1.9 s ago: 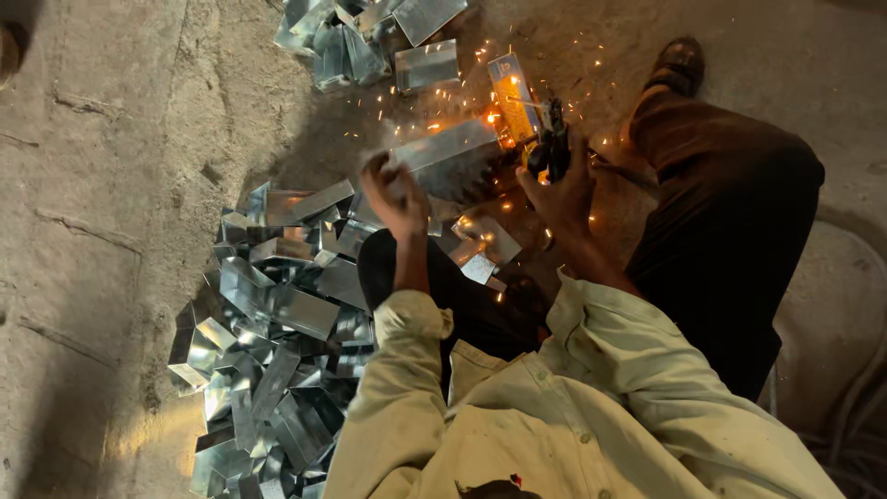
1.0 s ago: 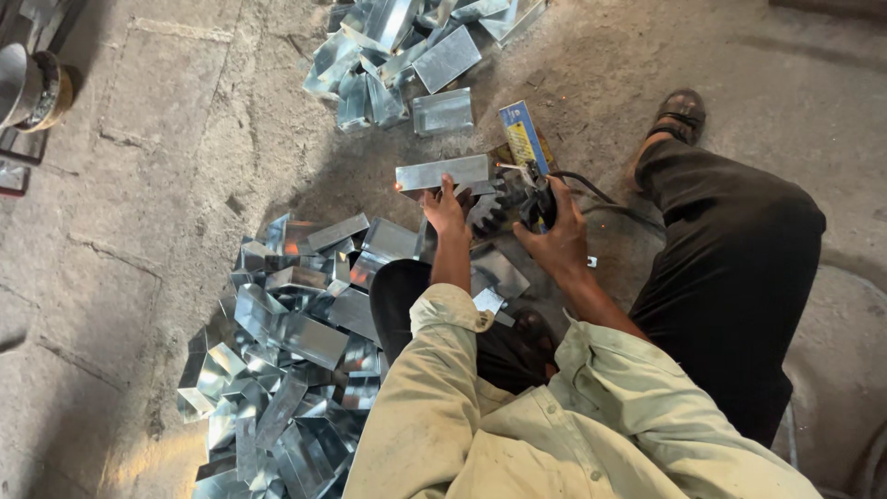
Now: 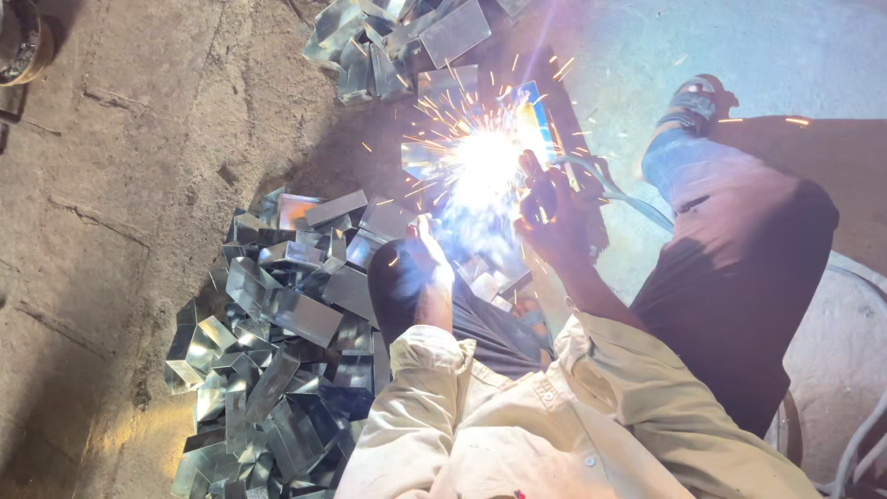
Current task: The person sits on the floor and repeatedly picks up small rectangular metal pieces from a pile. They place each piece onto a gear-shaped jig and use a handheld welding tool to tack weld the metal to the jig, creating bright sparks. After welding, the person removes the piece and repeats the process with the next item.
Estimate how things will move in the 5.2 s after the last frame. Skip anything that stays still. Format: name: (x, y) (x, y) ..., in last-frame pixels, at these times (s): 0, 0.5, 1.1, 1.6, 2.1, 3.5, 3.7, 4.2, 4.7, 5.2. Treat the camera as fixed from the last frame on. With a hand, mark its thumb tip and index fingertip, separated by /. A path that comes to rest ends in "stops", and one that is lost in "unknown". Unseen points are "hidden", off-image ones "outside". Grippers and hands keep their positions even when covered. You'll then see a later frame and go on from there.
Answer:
black welding electrode holder: (541, 194) (558, 179) (560, 185) (551, 187) (548, 192) (565, 177) (556, 179) (545, 185) stops
folded rectangular shiny metal piece: (441, 157) (441, 157) (449, 143) (467, 171) (464, 176) (431, 124) (446, 150) (453, 154) stops
left hand: (420, 218)/(427, 216) (427, 197)/(432, 197) (458, 146)/(463, 141) (471, 154)/(468, 144) (443, 217)/(438, 207) (449, 138)/(432, 131) (444, 153)/(436, 150) (448, 163)/(447, 163) (429, 205)/(434, 203) (430, 207)/(436, 203)
right hand: (519, 218)/(557, 169) (533, 199)/(561, 162) (532, 203)/(573, 155) (528, 207)/(563, 160) (525, 212)/(561, 168) (534, 196)/(578, 152) (526, 200)/(566, 154) (522, 207)/(556, 158) (521, 210)/(557, 163) (525, 202)/(558, 160)

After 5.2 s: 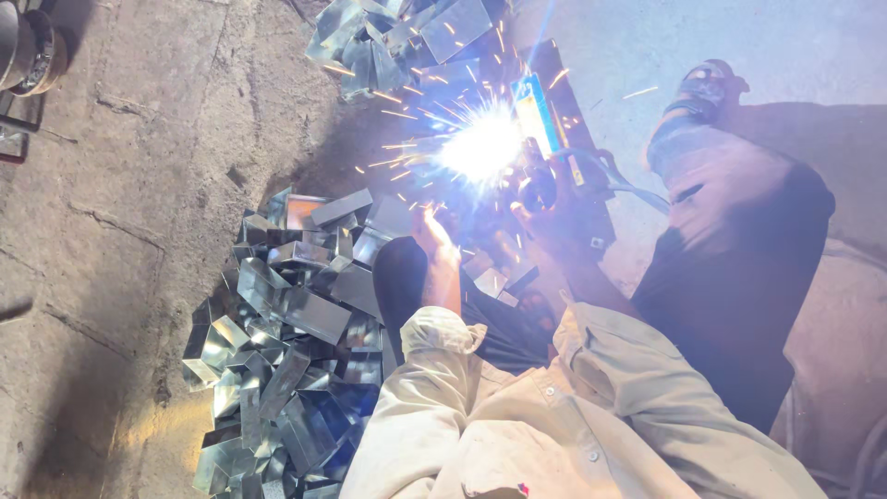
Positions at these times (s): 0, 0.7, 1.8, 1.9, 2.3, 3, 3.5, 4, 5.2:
black welding electrode holder: (536, 183) (544, 180) hidden hidden (554, 173) (551, 183) (559, 171) (533, 187) (550, 167)
folded rectangular shiny metal piece: hidden hidden (320, 425) (325, 428) (316, 410) (411, 181) (448, 166) (456, 149) (444, 158)
left hand: (425, 204)/(431, 200) (432, 168)/(441, 168) (334, 413)/(317, 423) (338, 414)/(312, 426) (327, 405)/(323, 407) (405, 166)/(402, 163) (473, 148)/(465, 140) (543, 300)/(546, 293) (463, 198)/(448, 159)
right hand: (515, 196)/(546, 152) (521, 198)/(555, 156) (538, 182)/(547, 183) (532, 168)/(551, 172) (527, 189)/(559, 147) (524, 202)/(563, 166) (529, 188)/(578, 150) (513, 207)/(542, 164) (522, 184)/(568, 148)

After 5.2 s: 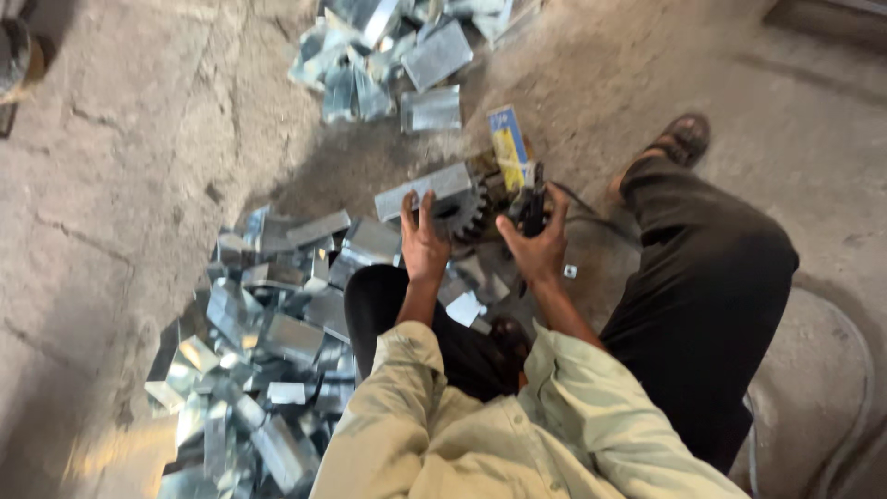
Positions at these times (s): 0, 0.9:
black welding electrode holder: (528, 207) (506, 214)
left hand: (441, 231)/(427, 192) (501, 316)/(504, 302)
right hand: (501, 222)/(546, 188) (479, 231)/(519, 191)

